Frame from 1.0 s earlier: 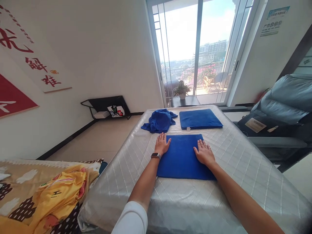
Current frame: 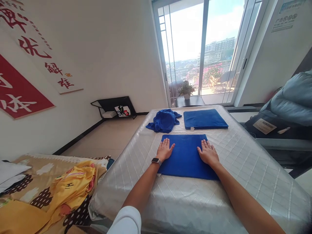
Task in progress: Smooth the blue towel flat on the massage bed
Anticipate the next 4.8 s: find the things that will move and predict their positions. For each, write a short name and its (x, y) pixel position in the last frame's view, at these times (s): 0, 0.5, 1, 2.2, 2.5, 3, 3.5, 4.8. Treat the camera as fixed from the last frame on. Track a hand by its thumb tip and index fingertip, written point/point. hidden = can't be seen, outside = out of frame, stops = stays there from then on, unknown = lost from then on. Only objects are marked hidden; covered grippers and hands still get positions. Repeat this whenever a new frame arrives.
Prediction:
left hand: (175, 144)/(170, 139) (172, 145)/(167, 140) (174, 145)/(173, 141) (170, 160)/(166, 150) (175, 160)/(170, 151) (198, 170)/(195, 156) (170, 173)/(168, 160) (198, 154)/(195, 146)
right hand: (199, 147)/(203, 141) (200, 150)/(203, 143) (201, 156)/(205, 148) (201, 166)/(204, 156) (201, 168)/(204, 158) (202, 169)/(205, 158) (201, 169)/(205, 158) (200, 154)/(202, 147)

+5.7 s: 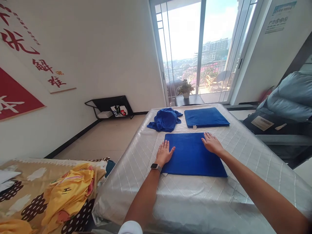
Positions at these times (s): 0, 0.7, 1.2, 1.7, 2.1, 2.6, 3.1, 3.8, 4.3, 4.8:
left hand: (174, 147)/(169, 141) (191, 152)/(189, 142) (201, 140)/(198, 135) (177, 138)/(171, 134) (177, 137)/(171, 134) (176, 137)/(171, 133) (212, 145)/(209, 139) (176, 144)/(169, 139) (176, 144)/(170, 139) (209, 153)/(204, 145)
right hand: (203, 139)/(205, 134) (202, 138)/(204, 133) (203, 139)/(204, 133) (202, 139)/(204, 134) (203, 138)/(205, 133) (202, 145)/(205, 139) (204, 149)/(203, 140) (202, 145)/(205, 139) (204, 153)/(207, 146) (207, 154)/(206, 146)

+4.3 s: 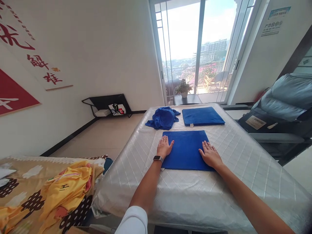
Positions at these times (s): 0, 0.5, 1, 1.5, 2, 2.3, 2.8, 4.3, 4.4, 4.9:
left hand: (174, 141)/(167, 137) (204, 149)/(200, 142) (178, 151)/(172, 144) (172, 154)/(165, 147) (205, 161)/(198, 151) (205, 161)/(199, 151) (173, 163)/(168, 153) (186, 147)/(180, 141) (178, 146)/(173, 140) (172, 147)/(166, 141)
right hand: (200, 150)/(203, 143) (203, 151)/(203, 143) (201, 150)/(203, 143) (204, 159)/(205, 150) (207, 164)/(207, 155) (207, 165)/(206, 155) (206, 165)/(207, 155) (201, 149)/(203, 142) unknown

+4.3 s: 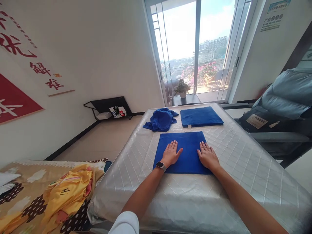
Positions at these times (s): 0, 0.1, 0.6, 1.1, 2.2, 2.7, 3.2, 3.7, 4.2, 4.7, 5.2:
left hand: (182, 149)/(177, 142) (175, 149)/(170, 142) (168, 149)/(163, 143) (168, 149)/(163, 143) (172, 141)/(167, 137) (170, 141)/(163, 138) (174, 142)/(170, 138) (200, 135)/(197, 133) (170, 136)/(165, 133) (169, 136)/(164, 133) (176, 135)/(168, 131)

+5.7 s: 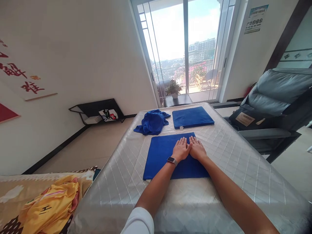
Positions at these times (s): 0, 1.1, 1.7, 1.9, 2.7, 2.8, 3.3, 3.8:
left hand: (191, 145)/(187, 139) (159, 149)/(152, 142) (196, 155)/(193, 146) (182, 157)/(179, 148) (160, 163)/(155, 154) (160, 163)/(155, 154) (193, 169)/(191, 157) (170, 168)/(170, 158)
right hand: (189, 146)/(189, 138) (189, 155)/(192, 147) (191, 157)/(191, 147) (189, 156)/(191, 147) (191, 170)/(193, 157) stops

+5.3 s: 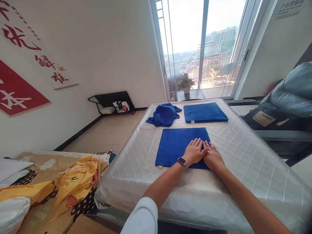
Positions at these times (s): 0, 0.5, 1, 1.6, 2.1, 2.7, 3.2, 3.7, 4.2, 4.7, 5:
left hand: (206, 149)/(202, 141) (173, 150)/(168, 142) (172, 150)/(166, 143) (187, 145)/(182, 138) (183, 139)/(178, 134) (174, 139)/(168, 134) (178, 137)/(172, 133) (193, 134)/(190, 129) (173, 132)/(167, 129) (205, 140)/(202, 134) (186, 140)/(180, 135)
right hand: (203, 151)/(203, 143) (201, 150)/(203, 142) (201, 145)/(202, 137) (200, 141)/(202, 134) (200, 141)/(203, 134) (197, 133)/(200, 128) (197, 133)/(200, 128) (198, 133)/(201, 128) (198, 134)/(200, 129) (201, 141)/(201, 134) (199, 139)/(201, 133)

